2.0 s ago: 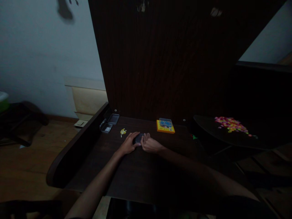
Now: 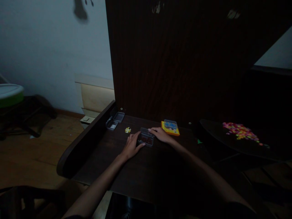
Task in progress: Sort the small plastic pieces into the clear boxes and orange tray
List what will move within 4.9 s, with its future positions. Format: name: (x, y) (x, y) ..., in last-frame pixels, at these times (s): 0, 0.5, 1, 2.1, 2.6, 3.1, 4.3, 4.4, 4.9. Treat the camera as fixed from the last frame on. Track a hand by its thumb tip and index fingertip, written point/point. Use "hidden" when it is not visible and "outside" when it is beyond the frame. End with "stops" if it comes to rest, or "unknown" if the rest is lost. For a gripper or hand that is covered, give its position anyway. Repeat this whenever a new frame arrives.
clear hinged plastic box: (146, 138) (146, 137) (143, 131) (136, 120) (131, 122) (130, 123) (136, 120) (135, 120) (132, 117)
small dark brown plastic pieces: (146, 141) (145, 141) (140, 135) (133, 122) (129, 125) hidden hidden hidden hidden
left hand: (144, 144)/(142, 133) (143, 145)/(143, 137) (136, 139)/(136, 135) (132, 132)/(126, 122) (132, 130)/(128, 122) (131, 130)/(127, 123) (136, 133)/(133, 124) (137, 133)/(133, 124) (135, 130)/(133, 125)
right hand: (148, 130)/(148, 134) (150, 125)/(149, 131) (143, 129)/(142, 133) (137, 121)/(136, 122) (132, 124)/(132, 124) (132, 125)/(131, 125) (140, 119)/(138, 120) (138, 118)/(138, 121) (134, 117)/(134, 119)

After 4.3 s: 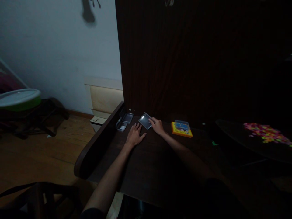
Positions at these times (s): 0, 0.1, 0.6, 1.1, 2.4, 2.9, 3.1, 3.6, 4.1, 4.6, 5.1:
clear hinged plastic box: (146, 120) (145, 121) (141, 118) stops
clear hinged plastic box: (182, 125) (182, 125) (182, 125) (182, 125) (182, 125) (181, 125) (177, 127) (160, 145) (156, 144) (155, 143) (159, 143)
small blue plastic pieces: (182, 126) (182, 126) (182, 126) (182, 126) (182, 126) (181, 126) (177, 128) (160, 146) (155, 145) (155, 144) (158, 146)
left hand: (146, 134)/(142, 125) (147, 134)/(142, 125) (144, 131)/(142, 126) (143, 130)/(142, 126) (144, 133)/(144, 130) (144, 133)/(143, 129) (147, 137)/(145, 127) (157, 152)/(157, 140) (156, 151)/(154, 138) (155, 151)/(153, 135) (154, 149)/(152, 133)
right hand: (149, 120)/(148, 121) (147, 119)/(147, 121) (142, 117)/(143, 119) (144, 117)/(145, 118) (183, 131)/(181, 122) (182, 130)/(180, 122) (178, 133)/(176, 124) (162, 153)/(157, 140) (158, 152)/(155, 143) (161, 149)/(156, 144) (161, 135)/(159, 137)

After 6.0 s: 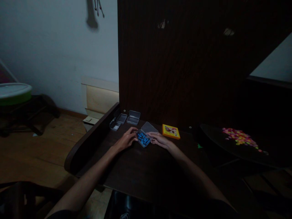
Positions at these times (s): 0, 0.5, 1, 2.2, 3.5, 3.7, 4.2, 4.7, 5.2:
clear hinged plastic box: (146, 134) (143, 129) (144, 125) (137, 127) (133, 129) (133, 128) (132, 124) (147, 123) (147, 122)
small blue plastic pieces: (143, 139) (140, 132) (140, 129) (133, 128) (130, 133) stops
left hand: (137, 139)/(136, 141) (131, 132)/(135, 130) (134, 135)/(132, 127) (134, 133)/(131, 124) (132, 133)/(128, 126) (132, 133)/(128, 126) (132, 132)/(129, 126) (132, 132)/(133, 129) (135, 135)/(134, 131)
right hand: (148, 135)/(147, 135) (142, 129)/(142, 132) (142, 123)/(143, 126) (135, 127)/(137, 129) (131, 130)/(133, 129) (130, 131)/(133, 129) (134, 126)/(136, 127) (150, 122)/(149, 125) (149, 121)/(149, 127)

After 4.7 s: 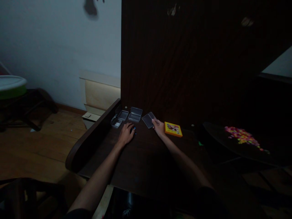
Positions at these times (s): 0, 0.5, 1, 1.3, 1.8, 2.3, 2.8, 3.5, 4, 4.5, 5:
orange hinged tray case: (173, 129) (173, 129) (173, 129) (173, 129) (173, 129) (173, 128) (169, 136) (166, 140) (160, 142) stops
left hand: (134, 130)/(134, 126) (136, 132)/(136, 128) (136, 132)/(136, 128) (136, 132)/(136, 129) (136, 132)/(137, 129) (134, 136)/(131, 124) (126, 139)/(125, 128) (125, 134)/(124, 129) (125, 133)/(126, 130) (127, 135)/(127, 131) (145, 148)/(143, 137)
right hand: (152, 119)/(151, 122) (151, 119)/(151, 124) (152, 119)/(153, 121) (151, 119)/(153, 121) (153, 118)/(155, 119) (174, 135)/(171, 128) (173, 143)/(170, 136) (169, 150)/(167, 133) (163, 143)/(161, 136) (168, 135)/(167, 137) (167, 137)/(166, 136)

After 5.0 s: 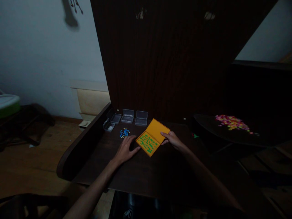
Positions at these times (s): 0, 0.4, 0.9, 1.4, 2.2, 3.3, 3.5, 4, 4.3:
orange hinged tray case: (153, 137) (153, 137) (149, 135) (148, 131) (137, 122) (132, 125) (132, 125) (130, 127) (129, 128)
small green plastic pieces: (148, 144) (147, 145) (140, 146) (136, 139) (126, 125) (124, 129) (124, 129) (122, 130) (121, 132)
left hand: (138, 148)/(136, 137) (149, 158)/(140, 134) (143, 153)/(138, 132) (138, 149)/(129, 126) (128, 134)/(126, 125) (127, 133)/(125, 128) (127, 133)/(126, 128) (126, 133)/(121, 124) (127, 133)/(122, 126)
right hand: (160, 134)/(159, 133) (160, 134)/(159, 133) (151, 138)/(151, 136) (146, 135)/(147, 134) (134, 127)/(134, 128) (129, 130)/(129, 133) (129, 129)/(129, 133) (128, 131)/(128, 137) (128, 132)/(128, 139)

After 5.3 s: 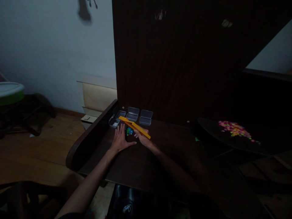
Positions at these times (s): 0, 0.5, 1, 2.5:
orange hinged tray case: (135, 127) (135, 126) (164, 115) (164, 125)
left hand: (135, 143)/(125, 124) (134, 133)/(127, 122) (136, 133)/(133, 125) (155, 136)/(156, 134)
right hand: (135, 130)/(132, 131) (135, 128)/(133, 133) (163, 121)/(162, 127) (166, 125)/(168, 129)

